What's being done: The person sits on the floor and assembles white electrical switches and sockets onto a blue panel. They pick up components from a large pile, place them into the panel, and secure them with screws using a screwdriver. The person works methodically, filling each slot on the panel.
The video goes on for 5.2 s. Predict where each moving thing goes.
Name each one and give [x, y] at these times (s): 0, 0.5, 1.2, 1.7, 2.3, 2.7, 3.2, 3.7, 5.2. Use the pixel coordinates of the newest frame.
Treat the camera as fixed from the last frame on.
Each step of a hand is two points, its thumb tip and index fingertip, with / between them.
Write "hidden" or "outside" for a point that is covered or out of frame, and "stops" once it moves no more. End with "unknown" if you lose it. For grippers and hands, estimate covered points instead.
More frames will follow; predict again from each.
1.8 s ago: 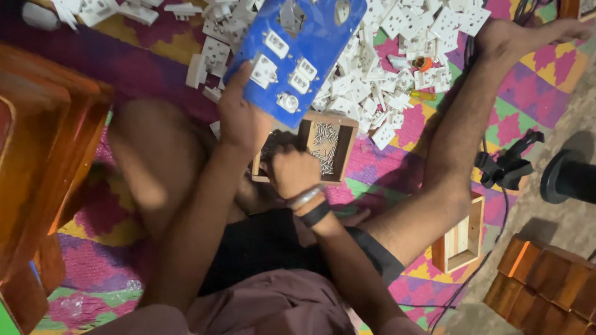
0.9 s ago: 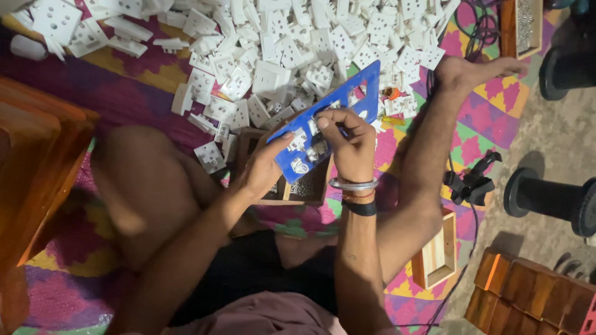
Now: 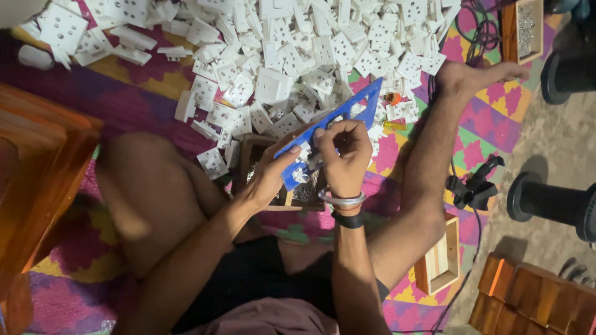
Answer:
blue switch panel: [328, 128] [334, 125] [323, 112] [293, 78] [287, 104] [317, 130] [307, 116] [298, 107] [306, 117]
white five-pin socket: hidden hidden hidden [381, 92] [381, 110] [336, 156] [324, 134] [316, 125] [323, 135]
left hand: [297, 148]/[311, 127] [303, 154]/[315, 130] [237, 97]/[257, 82] [216, 83]/[241, 62] [225, 95]/[253, 84] [259, 109]/[286, 108] [241, 100]/[275, 89] [234, 96]/[263, 87] [245, 102]/[274, 95]
right hand: [322, 128]/[332, 130] [334, 126]/[344, 131] [344, 145]/[347, 132] [385, 92]/[390, 85] [392, 120]/[398, 112] [337, 148]/[337, 136] [344, 168]/[348, 163] [303, 190]/[303, 187] [335, 167]/[332, 158]

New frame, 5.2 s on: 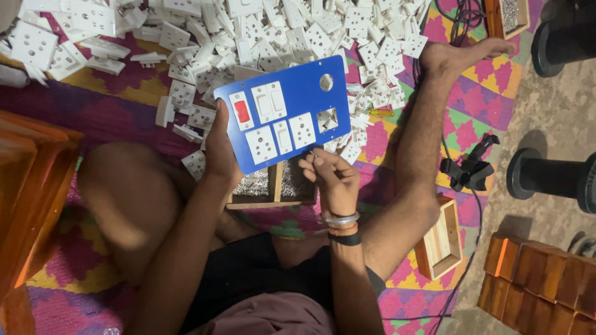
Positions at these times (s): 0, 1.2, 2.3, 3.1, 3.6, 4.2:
blue switch panel: [283, 114] [264, 95] [283, 114] [295, 127] [301, 116] [307, 107]
white five-pin socket: [303, 130] [288, 110] [304, 130] [310, 143] [314, 132] [317, 125]
left hand: [218, 103]/[250, 93] [196, 98]/[229, 80] [221, 103]/[255, 96] [234, 111]/[266, 104] [226, 103]/[246, 93] [299, 184]/[318, 148]
right hand: [320, 161]/[317, 153] [293, 176]/[295, 167] [317, 159]/[313, 153] [314, 132]/[322, 135] [362, 133]/[360, 126] [368, 105]/[376, 79]

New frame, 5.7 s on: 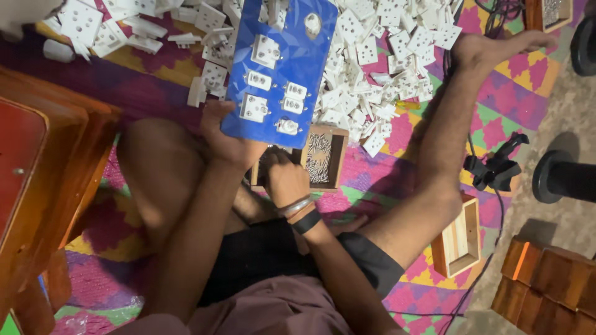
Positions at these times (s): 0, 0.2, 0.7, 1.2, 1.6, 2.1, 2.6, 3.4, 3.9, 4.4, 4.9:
blue switch panel: [279, 67] [278, 68] [305, 80] [308, 85] [308, 85] [307, 87] [273, 57] [284, 63] [280, 62] [301, 75] [325, 113]
white five-pin socket: [266, 50] [266, 55] [297, 75] [305, 82] [303, 79] [302, 79] [259, 42] [275, 54] [273, 53] [300, 68] [329, 103]
left hand: [224, 104]/[253, 78] [225, 109]/[261, 88] [252, 118]/[286, 99] [263, 125]/[296, 105] [259, 118]/[291, 106] [257, 115]/[291, 105] [223, 96]/[244, 71] [238, 106]/[260, 80] [239, 105]/[270, 83] [263, 111]/[293, 103] [287, 133]/[317, 126]
right hand: [273, 171]/[272, 163] [274, 176]/[272, 168] [329, 91]/[327, 87] [322, 91]/[318, 93] [319, 91]/[318, 89] [319, 109]/[316, 94] [319, 137]/[317, 130] [265, 173]/[261, 161] [267, 173]/[268, 166] [333, 139]/[331, 136] [335, 101]/[336, 93]

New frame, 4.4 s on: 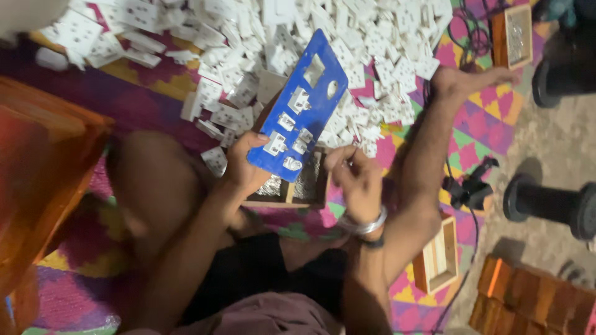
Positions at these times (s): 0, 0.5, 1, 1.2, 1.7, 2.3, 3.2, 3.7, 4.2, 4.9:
blue switch panel: [300, 107] [320, 142] [318, 141] [318, 141] [321, 143] [324, 143] [325, 143] [326, 144] [325, 146] [328, 152]
white five-pin socket: [299, 100] [325, 133] [323, 134] [323, 134] [324, 135] [326, 135] [329, 135] [330, 138] [328, 140] [333, 146]
left hand: [263, 137]/[291, 131] [285, 159]/[313, 153] [287, 160]/[313, 150] [287, 161]/[313, 151] [289, 162]/[313, 153] [293, 164]/[316, 141] [291, 164]/[316, 160] [294, 165]/[317, 153] [295, 167]/[318, 142] [298, 174]/[322, 149]
right hand: [328, 166]/[326, 164] [331, 132]/[332, 125] [329, 133]/[331, 124] [329, 132]/[329, 124] [330, 132]/[331, 129] [330, 129]/[336, 130] [345, 132]/[349, 127] [338, 136]/[335, 129] [334, 137]/[336, 132] [347, 131]/[356, 133]

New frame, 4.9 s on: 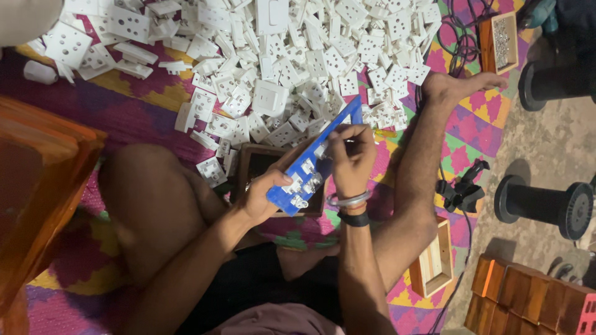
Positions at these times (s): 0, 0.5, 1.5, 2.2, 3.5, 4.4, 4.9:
blue switch panel: [317, 156] [320, 156] [317, 161] [290, 134] [282, 118] [284, 118] [285, 124]
white five-pin socket: [321, 150] [324, 153] [320, 179] [303, 152] [299, 135] [303, 135] [304, 140]
left hand: [286, 179]/[310, 153] [290, 193]/[314, 147] [268, 135]/[284, 135] [230, 120]/[254, 105] [216, 116]/[240, 96] [223, 113]/[248, 100] [225, 119]/[249, 105]
right hand: [335, 135]/[344, 137] [348, 133]/[356, 123] [360, 189]/[361, 174] [362, 141]/[368, 126] [368, 108]/[376, 99] [372, 84]/[377, 57] [378, 91]/[390, 85]

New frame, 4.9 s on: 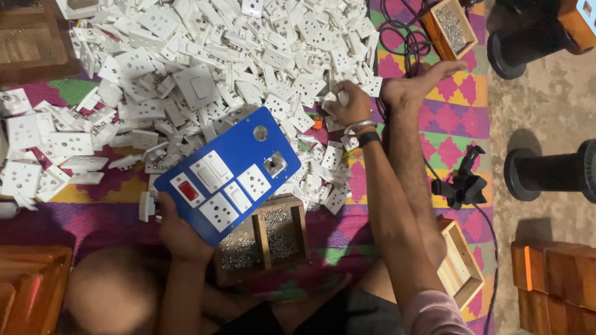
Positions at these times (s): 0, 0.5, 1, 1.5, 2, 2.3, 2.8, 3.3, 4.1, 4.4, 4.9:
blue switch panel: [228, 175] [254, 188] [266, 199] [267, 200] [268, 200] [267, 198] [257, 194] [269, 205] [249, 186] [238, 186] [240, 192]
white five-pin socket: [253, 182] [276, 198] [285, 211] [285, 211] [287, 211] [287, 211] [278, 206] [290, 218] [272, 197] [262, 194] [264, 201]
white rocker switch: [330, 98] [317, 184] [317, 208] [313, 220] [307, 200] [307, 201] [297, 195] [310, 209] [292, 184] [281, 180] [283, 190]
white rocker switch: [343, 97] [347, 188] [345, 213] [340, 222] [330, 222] [338, 225] [337, 215] [321, 204] [301, 178] [290, 174] [291, 184]
left hand: [161, 194]/[187, 170] [191, 200]/[217, 179] [202, 202]/[229, 187] [203, 204]/[231, 188] [202, 205]/[231, 188] [199, 205]/[229, 187] [192, 206]/[219, 182] [204, 212]/[233, 194] [175, 208]/[204, 182] [166, 208]/[198, 181] [171, 208]/[206, 181]
right hand: [329, 104]/[338, 93] [322, 185]/[326, 174] [322, 206]/[323, 196] [317, 218]/[317, 206] [313, 212]/[317, 202] [321, 212]/[323, 204] [338, 223]/[336, 201] [328, 210]/[329, 202] [317, 218]/[317, 217] [279, 250]/[276, 245] [281, 256]/[288, 253]

